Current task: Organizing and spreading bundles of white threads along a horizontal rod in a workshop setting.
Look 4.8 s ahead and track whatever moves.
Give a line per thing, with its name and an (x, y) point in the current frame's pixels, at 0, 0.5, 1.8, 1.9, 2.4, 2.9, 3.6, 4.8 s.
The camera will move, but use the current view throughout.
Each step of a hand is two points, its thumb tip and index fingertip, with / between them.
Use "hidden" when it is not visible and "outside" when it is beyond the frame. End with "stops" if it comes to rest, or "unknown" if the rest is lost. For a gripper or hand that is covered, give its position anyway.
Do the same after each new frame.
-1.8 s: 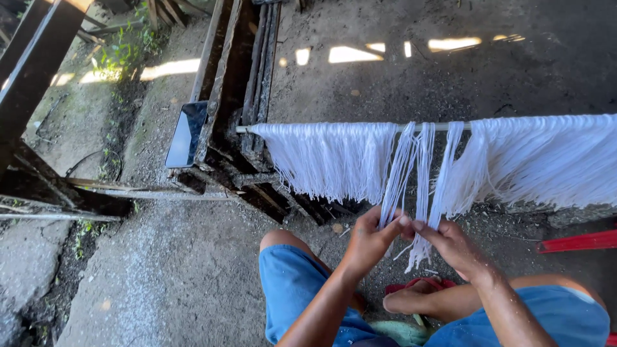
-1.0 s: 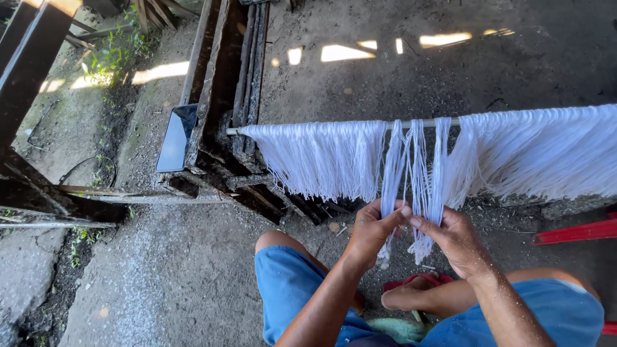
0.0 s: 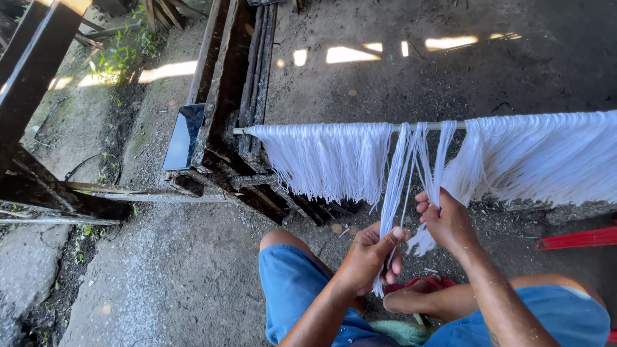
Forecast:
left hand: (400, 229)/(407, 239) (394, 208)/(394, 220) (390, 224)/(390, 219) (396, 225)/(394, 224) (385, 226)/(384, 229) (403, 245)/(402, 265) (376, 135)/(382, 119) (389, 138)/(385, 118)
right hand: (434, 206)/(419, 200) (403, 208)/(405, 210) (417, 209)/(409, 207) (412, 209)/(402, 219) (409, 212)/(399, 209) (404, 218)/(387, 228) (402, 162)/(402, 146) (424, 219)/(412, 227)

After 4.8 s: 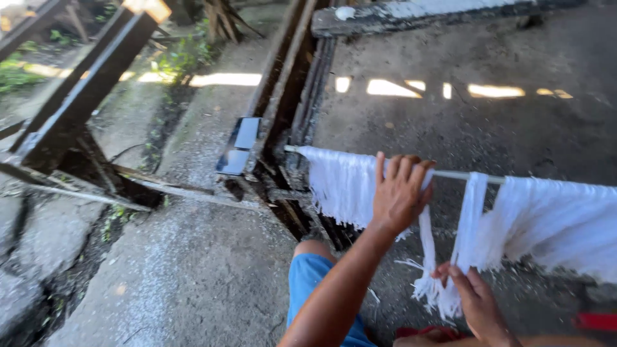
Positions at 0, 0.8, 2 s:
left hand: (433, 182)/(431, 162) (434, 243)/(437, 252) (482, 291)/(477, 284)
right hand: (454, 269)/(440, 275) (458, 309)/(441, 326) (471, 270)/(474, 276)

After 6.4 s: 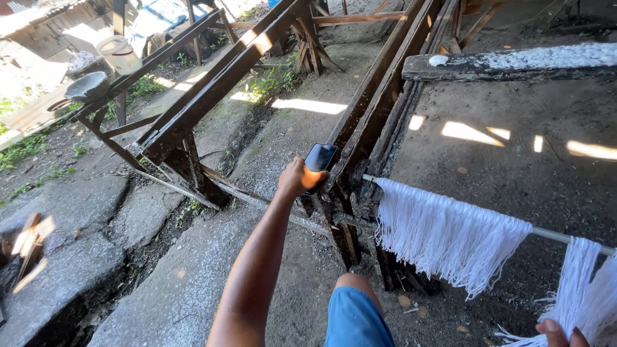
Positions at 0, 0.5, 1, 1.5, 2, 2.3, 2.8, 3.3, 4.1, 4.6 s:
black smartphone: (318, 162) (314, 149) (298, 150) (267, 156) (271, 157) (297, 157) (321, 163) (323, 172) stops
small white thread bundle: hidden hidden hidden (559, 294) (560, 292) (559, 289) (559, 294) (549, 309) (552, 302) (553, 304)
left hand: (330, 172)/(303, 165) (326, 168)/(298, 147) (313, 157)/(287, 157) (286, 163)/(247, 155) (289, 169)/(256, 159) (309, 167)/(284, 160) (326, 157)/(302, 162) (499, 294)/(492, 275) (520, 311)/(519, 312) (522, 329)/(512, 332)

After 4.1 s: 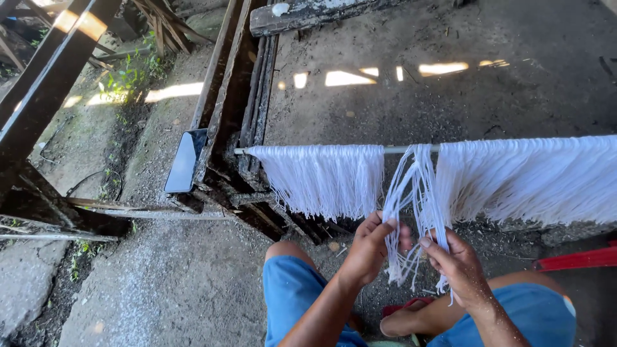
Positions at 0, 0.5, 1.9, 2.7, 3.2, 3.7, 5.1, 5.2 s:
small white thread bundle: (418, 204) (420, 205) (421, 203) (421, 213) (422, 196) (421, 190) (450, 214) (470, 202)
left hand: (397, 222)/(398, 224) (401, 236)/(396, 242) (409, 255)/(399, 268) (410, 248)/(407, 250) (401, 260)/(398, 274) (388, 262)/(389, 289) (401, 298)/(399, 296) (388, 273)/(385, 270)
right hand: (424, 243)/(423, 245) (428, 226)/(422, 218) (422, 223)/(414, 216) (415, 243)/(415, 248) (424, 223)/(431, 230) (424, 214)/(429, 208) (450, 245)/(442, 253) (469, 246)/(469, 249)

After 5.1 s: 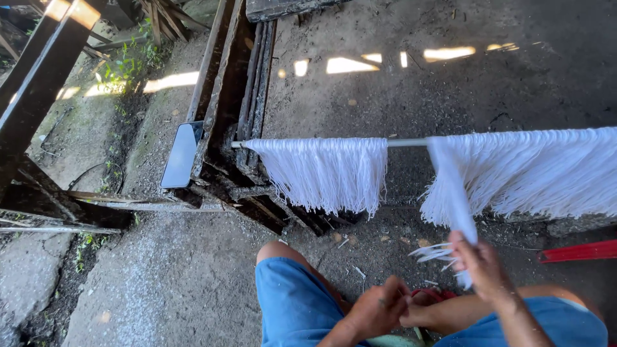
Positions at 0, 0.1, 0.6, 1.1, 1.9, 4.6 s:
small white thread bundle: (458, 207) (478, 194) hidden hidden hidden hidden
small white thread bundle: hidden hidden (383, 164) (413, 189) (414, 208) (402, 202)
left hand: (407, 293)/(405, 292) (393, 268)/(391, 266) (376, 147)/(372, 141) (386, 152)/(374, 139) (418, 220)/(413, 218) (406, 257)/(403, 257)
right hand: (457, 239)/(448, 247) (476, 240)/(476, 242) (387, 155)/(387, 147) (404, 152)/(402, 157) (427, 224)/(411, 217) (427, 226)/(417, 225)

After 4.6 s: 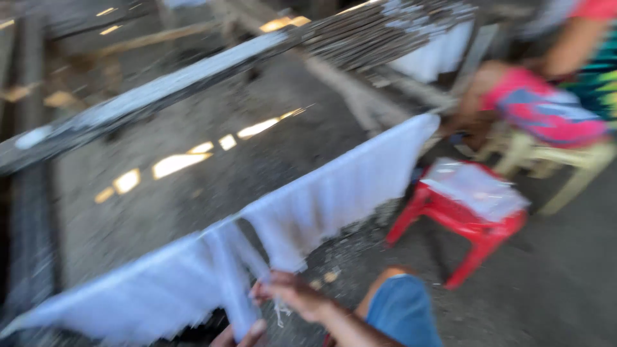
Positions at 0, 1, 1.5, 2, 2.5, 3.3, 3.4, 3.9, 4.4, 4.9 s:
small white thread bundle: (237, 280) (232, 278) (230, 280) (230, 277) (237, 273) (244, 265) (244, 265) (235, 277) (235, 276) (286, 235)
left hand: (267, 325)/(268, 326) (234, 316)/(237, 321) (231, 321)/(243, 319) (226, 314)/(234, 318) (228, 323)/(232, 312) (211, 329)/(220, 315) (211, 330)/(218, 323) (217, 327)/(218, 331) (229, 326)/(233, 322) (268, 338)/outside
right hand: (261, 289)/(255, 293) (254, 295)/(252, 297) (238, 297)/(232, 294) (229, 302)/(229, 297) (263, 277)/(256, 280) (263, 275)/(268, 277) (257, 280)/(257, 279) (240, 298)/(240, 298) (238, 308)/(239, 311) (304, 268)/(302, 270)

